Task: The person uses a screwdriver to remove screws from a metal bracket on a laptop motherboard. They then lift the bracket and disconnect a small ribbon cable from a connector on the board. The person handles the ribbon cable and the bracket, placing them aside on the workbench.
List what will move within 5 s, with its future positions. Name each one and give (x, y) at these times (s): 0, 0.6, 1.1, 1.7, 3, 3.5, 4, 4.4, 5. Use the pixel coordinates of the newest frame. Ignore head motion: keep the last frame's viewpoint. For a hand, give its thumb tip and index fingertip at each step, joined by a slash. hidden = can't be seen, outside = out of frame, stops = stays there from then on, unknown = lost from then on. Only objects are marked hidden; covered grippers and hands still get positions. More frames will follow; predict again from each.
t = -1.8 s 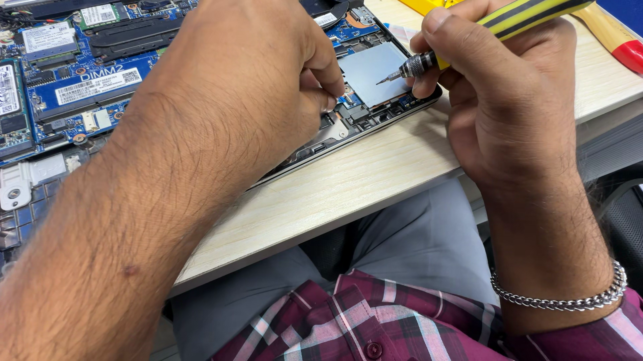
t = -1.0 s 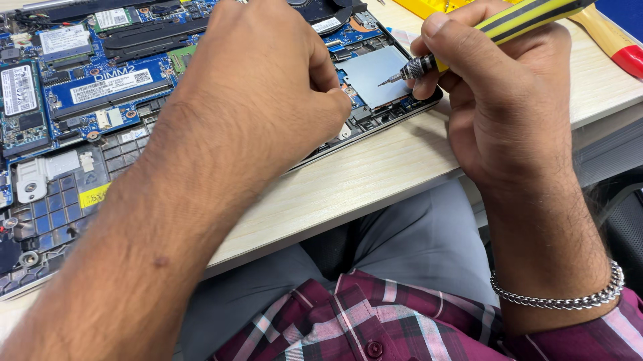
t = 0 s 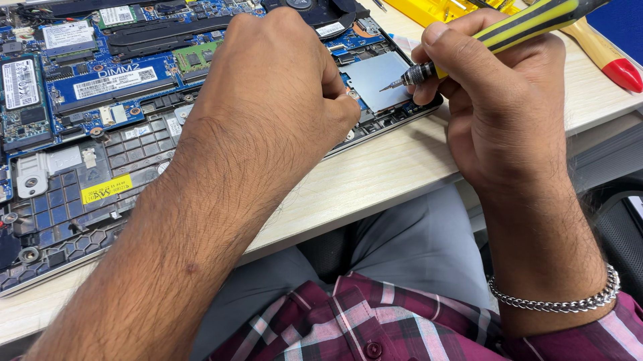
yellow and black screwdriver: (507, 34) (506, 35) (504, 37) (501, 38) (543, 40) (545, 133) (524, 70) (508, 59) (493, 54)
left hand: (336, 99)/(332, 96) (338, 103)/(332, 97) (321, 119)/(327, 101) (306, 126)/(325, 86) (331, 105)/(325, 70) (329, 123)/(292, 87) (302, 90)/(288, 99) (287, 120)/(286, 117) (333, 107)/(318, 83)
right hand: (441, 44)/(428, 55) (442, 48)/(432, 59) (440, 49)/(434, 59) (438, 52)/(433, 61) (449, 53)/(443, 60) (464, 107)/(456, 108) (451, 59)/(450, 65) (439, 56)/(435, 63) (433, 60)/(428, 70)

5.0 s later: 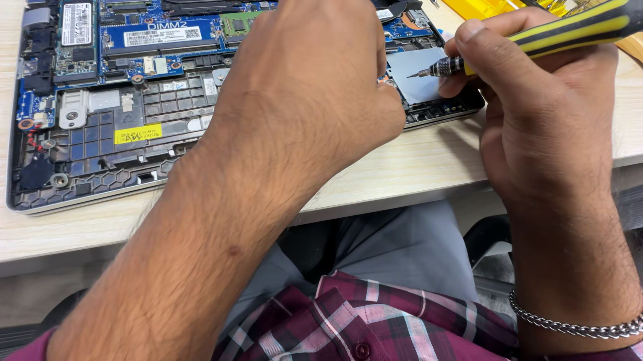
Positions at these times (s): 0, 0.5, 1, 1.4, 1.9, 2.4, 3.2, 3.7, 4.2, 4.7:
yellow and black screwdriver: (537, 42) (535, 42) (526, 43) (522, 44) (523, 41) (520, 42) (523, 47) (521, 48) (517, 49) (514, 51)
left hand: (367, 87)/(356, 64) (368, 92)/(352, 69) (371, 91)/(354, 81) (367, 100)/(357, 96) (365, 96)/(353, 102) (364, 95)/(357, 105) (362, 92)/(358, 97) (369, 98)/(360, 93) (370, 101)/(361, 103) (354, 116)/(347, 124)
right hand: (474, 46)/(468, 56) (474, 47)/(468, 58) (472, 49)/(466, 59) (471, 47)/(465, 56) (476, 54)/(466, 57) (474, 52)/(465, 59) (468, 51)/(463, 62) (464, 52)/(464, 62) (460, 57)/(457, 65) (458, 55)/(453, 65)

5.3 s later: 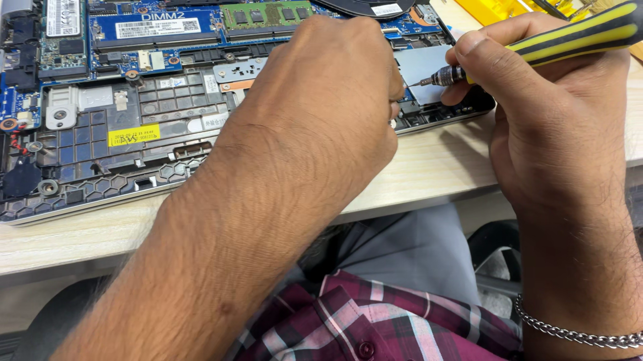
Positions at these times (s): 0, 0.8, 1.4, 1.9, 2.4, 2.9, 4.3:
yellow and black screwdriver: (537, 50) (519, 50) (497, 76) (584, 28) (606, 52) (523, 24) hidden
white ribbon cable with small sensor board: hidden hidden hidden hidden (503, 60) (503, 60) (426, 53)
left hand: (366, 109)/(366, 114) (364, 105)/(350, 116) (365, 107)/(358, 115) (380, 114)/(361, 98) (360, 109)/(355, 119) (370, 116)/(364, 122) (311, 84)/(286, 22)
right hand: (472, 50)/(469, 50) (469, 44)/(436, 53) (410, 70)/(419, 51) (522, 37)/(519, 31) (618, 31)/(585, 66) (538, 54)/(557, 36) (396, 59)/(399, 45)

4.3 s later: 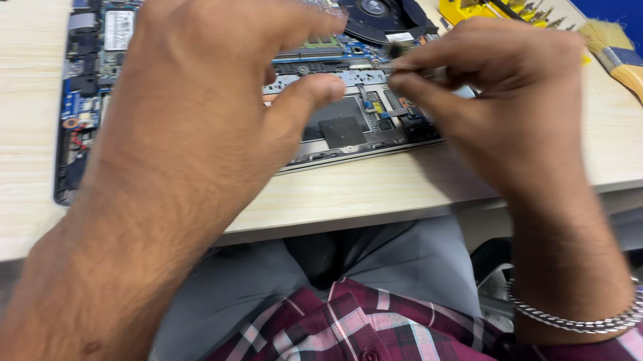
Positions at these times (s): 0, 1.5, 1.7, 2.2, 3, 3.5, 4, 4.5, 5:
white ribbon cable with small sensor board: (427, 68) (374, 117) (366, 124) (375, 114) (457, 73) (442, 65) (414, 42) (353, 98) (377, 110)
left hand: (333, 91)/(315, 42) (262, 138)/(246, 133) (264, 128)/(246, 126) (167, 84)/(184, 77) (265, 147)/(240, 143) (333, 160)/(311, 146) (290, 137)/(258, 120) (319, 118)/(297, 116) (298, 135)/(281, 130)
right hand: (402, 73)/(404, 61) (317, 131)/(325, 126) (294, 127)/(305, 121) (322, 105)/(325, 95) (481, 38)/(469, 39) (483, 46)/(471, 41) (436, 55)/(426, 47) (367, 101)/(366, 90) (353, 117)/(348, 104)

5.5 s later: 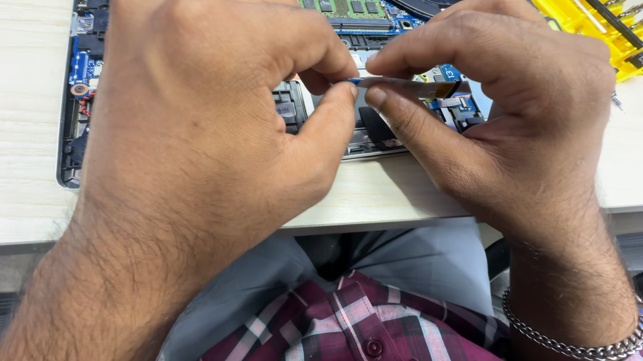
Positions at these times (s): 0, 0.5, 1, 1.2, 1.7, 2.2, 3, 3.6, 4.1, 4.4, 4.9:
white ribbon cable with small sensor board: (434, 90) (440, 87) (416, 50) (402, 46) outside outside (329, 84) (323, 25) outside outside (351, 21)
left hand: (335, 97)/(328, 94) (342, 94)/(325, 98) (326, 64)/(326, 63) (279, 34)/(268, 16) outside (213, 42)/(194, 1) (224, 67)/(204, 38) (230, 34)/(221, 33) (247, 12)/(243, 4) (255, 32)/(249, 21) (260, 27)/(253, 1)
right hand: (402, 102)/(398, 87) (394, 97)/(399, 84) (426, 62)/(460, 16) (434, 55)/outside (389, 9)/outside outside (392, 36)/outside (375, 88)/(365, 43) (392, 18)/outside outside outside

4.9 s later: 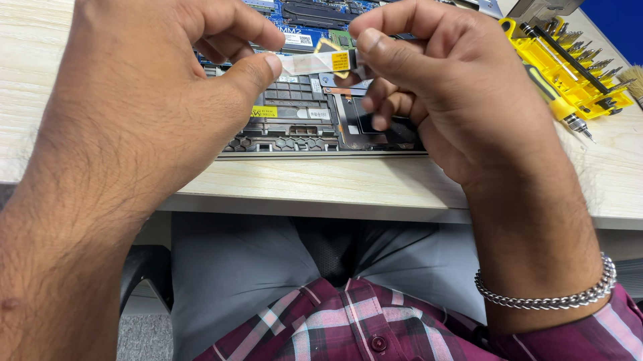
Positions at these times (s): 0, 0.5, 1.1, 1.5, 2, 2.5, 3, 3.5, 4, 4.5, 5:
white ribbon cable with small sensor board: (339, 61) (296, 79) (293, 83) (293, 93) (296, 80) (340, 19) (287, 47) (253, 43) (262, 59) (250, 50) (273, 40)
left hand: (270, 66)/(265, 48) (222, 56)/(215, 49) (233, 83)/(224, 71) (197, 75)/(193, 57) (229, 89)/(210, 77) (241, 34)/(226, 5) (266, 97)/(263, 68) (229, 99)/(220, 79) (254, 103)/(233, 85) (259, 102)/(234, 81) (254, 102)/(231, 89)
right hand: (370, 39)/(358, 36) (315, 82)/(312, 76) (315, 67)/(322, 64) (308, 108)/(309, 72) (327, 86)/(325, 72) (344, 28)/(353, 10) (289, 87)/(299, 31) (293, 88)/(285, 17) (281, 57)/(273, 21) (265, 80)/(252, 65) (277, 74)/(278, 53)

